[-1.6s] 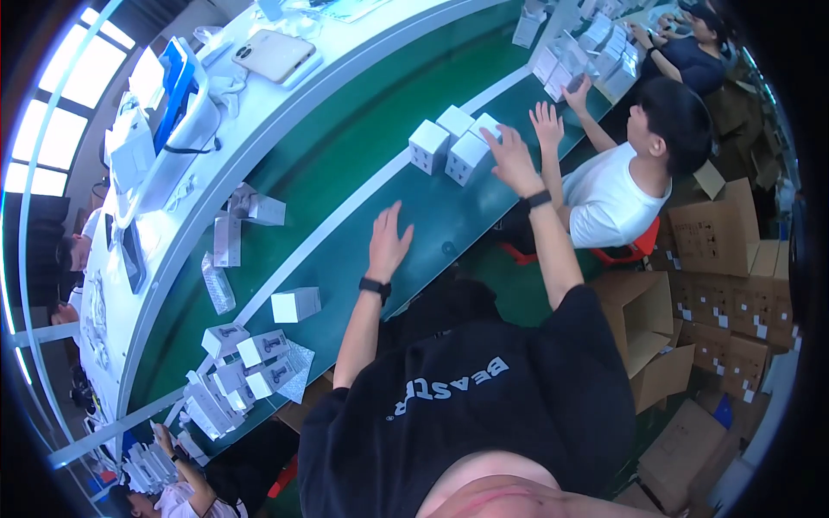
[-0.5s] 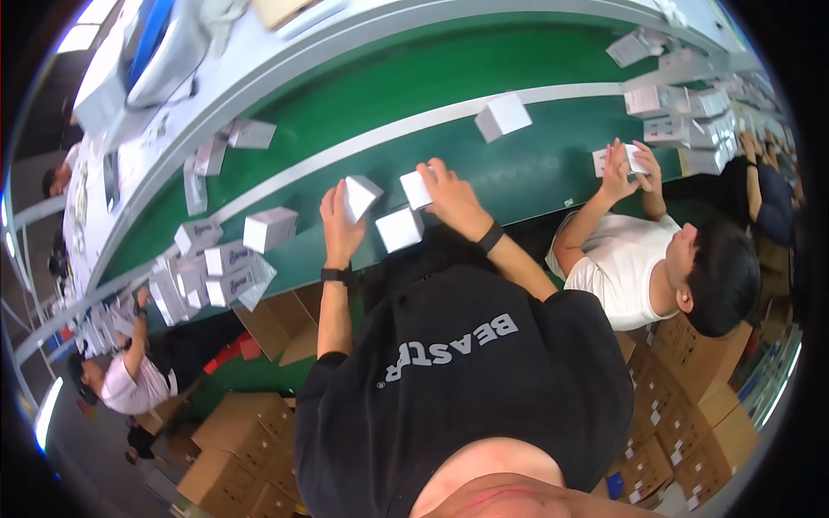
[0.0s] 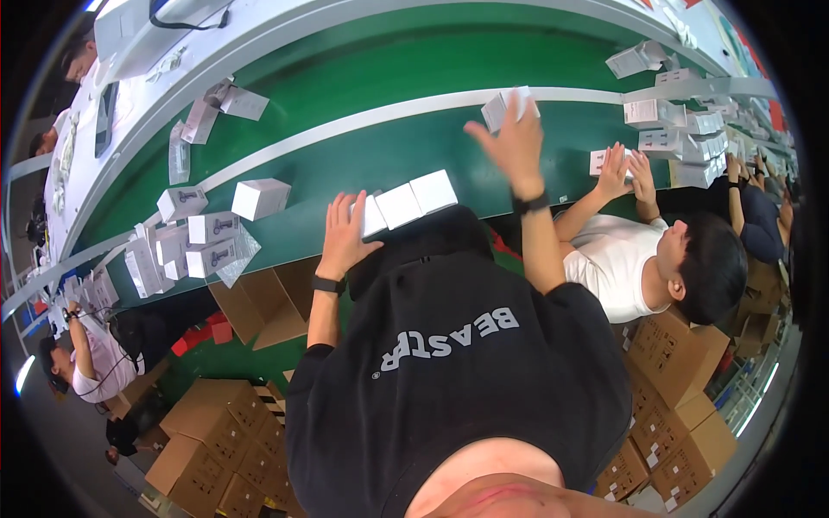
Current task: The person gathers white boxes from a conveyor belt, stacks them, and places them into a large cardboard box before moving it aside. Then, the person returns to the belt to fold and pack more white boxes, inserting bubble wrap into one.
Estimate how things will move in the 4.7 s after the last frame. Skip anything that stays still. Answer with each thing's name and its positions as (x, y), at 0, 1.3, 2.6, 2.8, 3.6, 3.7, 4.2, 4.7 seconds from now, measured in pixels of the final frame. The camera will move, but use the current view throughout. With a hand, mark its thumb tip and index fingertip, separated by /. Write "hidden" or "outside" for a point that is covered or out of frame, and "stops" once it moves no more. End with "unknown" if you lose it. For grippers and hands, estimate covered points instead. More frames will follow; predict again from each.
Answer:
small white box: (369, 216) (306, 172) (326, 208) (366, 276) (441, 380) (433, 379) (428, 379) (437, 362)
small white box: (399, 206) (399, 206) (355, 217) (382, 292) (426, 382) (421, 382) (413, 383) (422, 367)
small white box: (433, 192) (433, 192) (380, 233) (394, 313) (411, 386) (407, 384) (405, 384) (409, 373)
small white box: (508, 109) (416, 149) (398, 249) (402, 330) (400, 390) (397, 388) (398, 386) (396, 380)
small white box: (260, 198) (267, 190) (308, 189) (354, 244) (453, 370) (446, 368) (444, 370) (455, 357)
left hand: (372, 238)/(368, 193) (296, 202)/(258, 165) (304, 208)/(321, 179) (344, 257)/(380, 251) (442, 373)/(447, 386) (437, 375)/(442, 386) (435, 381)/(436, 391) (444, 354)/(444, 368)
right hand: (471, 133)/(513, 98) (427, 172)/(412, 132) (384, 262)/(407, 238) (386, 333)/(417, 332) (399, 383)/(405, 395) (397, 378)/(402, 389) (398, 376)/(405, 387) (406, 366)/(409, 372)

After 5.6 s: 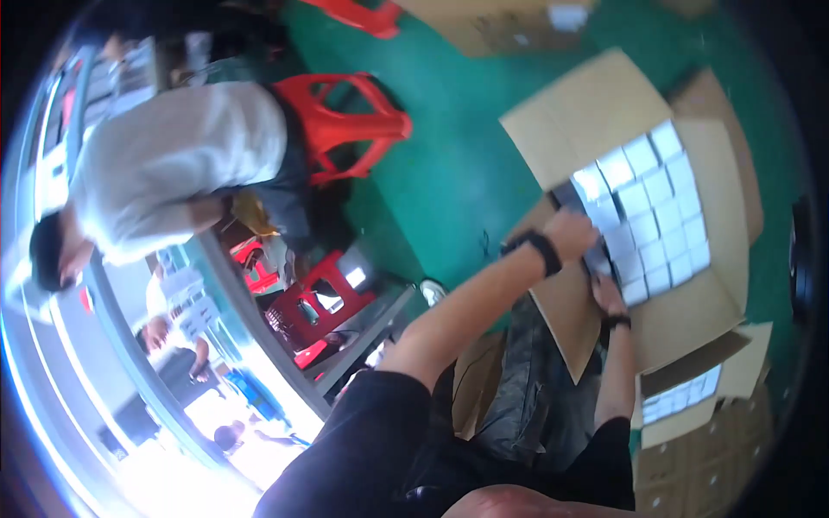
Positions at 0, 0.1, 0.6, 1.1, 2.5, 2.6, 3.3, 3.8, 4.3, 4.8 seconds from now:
small white box: hidden hidden hidden (317, 463) (269, 416) (272, 413) (282, 416) stops
small white box: hidden hidden hidden (321, 487) (264, 427) (267, 424) (256, 433) (256, 452) stops
small white box: hidden hidden hidden (350, 489) (350, 489) (350, 489) (350, 489) (350, 490) (307, 450) (296, 427)
small white box: hidden hidden hidden (360, 486) (360, 486) (360, 486) (360, 486) (382, 475) (364, 491) (308, 444)
left hand: (573, 243)/(577, 235) (535, 261)/(543, 243) (338, 441)/(338, 435) (338, 470)/(332, 478) (286, 424)/(268, 425) (289, 420)/(268, 417) (314, 466)/(306, 469) (373, 485)/(360, 487) (351, 492)/(351, 498) (305, 445)/(300, 451)
right hand: (592, 279)/(594, 274) (597, 290)/(599, 288) (494, 309)/(495, 295) (317, 446)/(301, 453) (282, 420)/(263, 394) (284, 416)/(267, 391) (272, 416)/(253, 415) (369, 489)/(353, 486) (302, 446)/(308, 454) (294, 422)/(290, 432)

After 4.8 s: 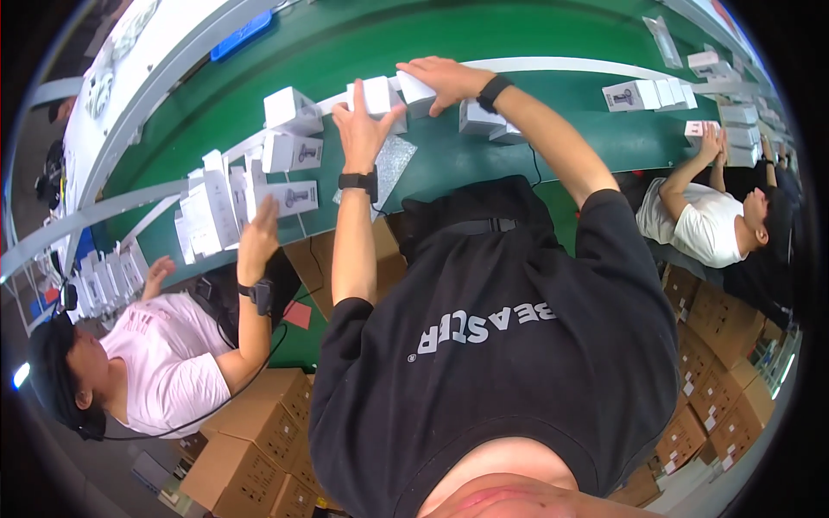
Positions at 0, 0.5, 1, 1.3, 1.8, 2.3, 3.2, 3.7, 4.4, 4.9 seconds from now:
small white box: (479, 117) (479, 117) (481, 104) (487, 108) (487, 108) (478, 108) (554, 311) (535, 383) (519, 350) (518, 349)
small white box: (509, 132) (529, 118) (510, 108) (522, 107) (522, 107) (517, 108) (543, 332) (518, 391) (503, 357) (506, 353)
small white box: (417, 91) (421, 89) (429, 94) (438, 120) (433, 125) (436, 122) (561, 278) (552, 370) (534, 341) (531, 333)
small white box: (373, 100) (384, 101) (398, 96) (406, 122) (398, 130) (402, 126) (572, 263) (569, 363) (548, 338) (546, 334)
small white box: (627, 96) (627, 96) (627, 96) (627, 96) (564, 110) (556, 106) (544, 368) (514, 414) (502, 380) (503, 376)
left hand: (396, 116)/(360, 85) (390, 122)/(371, 79) (428, 119)/(421, 73) (437, 143)/(432, 97) (431, 147)/(428, 102) (428, 150)/(427, 99) (546, 253)/(582, 272) (556, 362)/(560, 379) (542, 334)/(540, 349) (540, 327)/(537, 343)
right hand: (439, 101)/(399, 70) (506, 120)/(506, 64) (494, 133)/(499, 88) (544, 124)/(552, 69) (556, 126)/(545, 78) (534, 135)/(531, 85) (527, 337)/(550, 347) (508, 381)/(512, 396) (495, 353)/(498, 363) (504, 343)/(508, 358)

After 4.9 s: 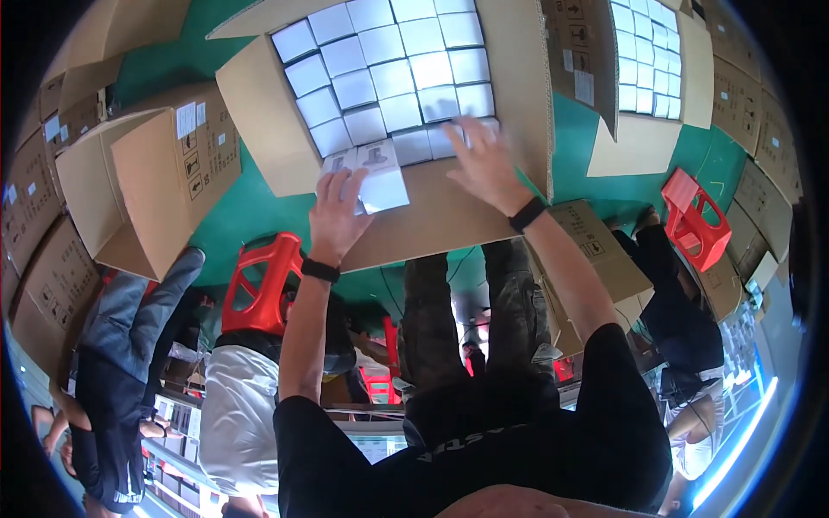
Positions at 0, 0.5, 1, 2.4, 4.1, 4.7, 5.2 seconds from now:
large cardboard carton of white boxes: (386, 84) (386, 84) (386, 84) hidden (504, 56) (504, 58) (508, 76)
large cardboard carton of white boxes: (646, 62) (646, 62) (655, 52) (660, 47) outside stops
left hand: (367, 212)/(366, 169) (367, 198)/(348, 167) (596, 88)/(577, 66) outside (488, 194)/(476, 181) (484, 112)/(493, 118) (190, 258)/(196, 264)
right hand: (453, 177)/(443, 129) (506, 201)/(515, 175) (620, 135)/(603, 144) (654, 70)/(641, 61) (627, 92)/(636, 106) (658, 48)/(668, 38) (667, 187)/(659, 173)

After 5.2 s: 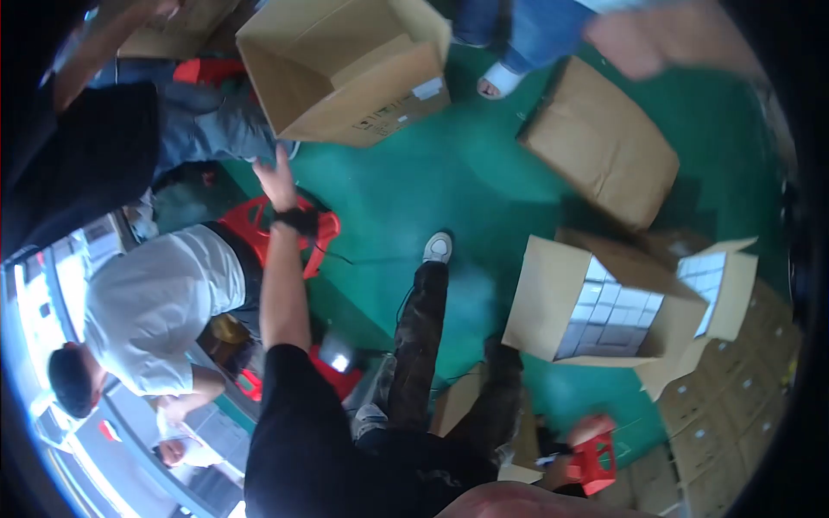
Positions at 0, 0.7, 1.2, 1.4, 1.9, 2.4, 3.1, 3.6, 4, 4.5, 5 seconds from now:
row of white boxes: hidden hidden hidden hidden (236, 476) (236, 476) (233, 458) (295, 512) (299, 514) (283, 517) (382, 476)
open brown cardboard carton: (347, 65) (388, 146) (483, 276) (481, 277) (470, 275) stops
left hand: (318, 149)/(305, 155) (383, 266)/(373, 253) (495, 361)/(474, 343) (470, 388)/(457, 373) (403, 484)/(398, 477) (337, 488)/(327, 485) (271, 454)/(262, 464) (337, 504)/(320, 507) (344, 506)/(326, 509) (326, 512)/(296, 507) (336, 414)/(329, 402)
right hand: (618, 427)/(618, 417) (406, 186)/(448, 178) (561, 330)/(576, 315) (551, 322)/(561, 309) (485, 363)/(482, 352) (225, 426)/(211, 431) (210, 414)/(209, 418) (278, 470)/(268, 478) (287, 477)/(275, 481) (312, 490)/(282, 484) (477, 430)/(500, 413)

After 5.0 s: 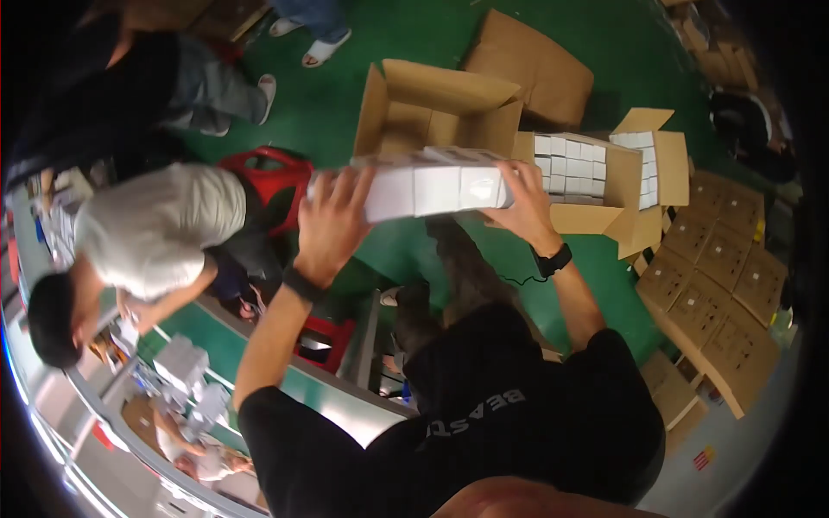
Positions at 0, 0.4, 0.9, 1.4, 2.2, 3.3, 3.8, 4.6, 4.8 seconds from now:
row of white boxes: (434, 186) (458, 106) (439, 117) (430, 113) (438, 122) hidden hidden hidden hidden
small white box: hidden hidden hidden hidden hidden (442, 461) (365, 447) (355, 440) (353, 444)
small white box: (432, 477) (432, 477) (432, 477) (432, 477) (432, 477) (432, 477) (437, 470) (373, 441) (376, 444)
left hand: (369, 218)/(370, 168) (405, 129)/(413, 95) (400, 134)/(408, 108) (399, 127)/(407, 103) (400, 298)/(393, 290) (486, 471)/(487, 475) (419, 473)/(419, 484) (373, 445)/(376, 453) (375, 447)/(372, 453)
right hand: (487, 206)/(496, 164) (485, 143)/(494, 117) (464, 147)/(467, 124) (457, 136)/(466, 114) (471, 193)/(471, 184) (447, 451)/(434, 468) (371, 439)/(346, 459) (364, 432)/(336, 444) (363, 435)/(339, 449)

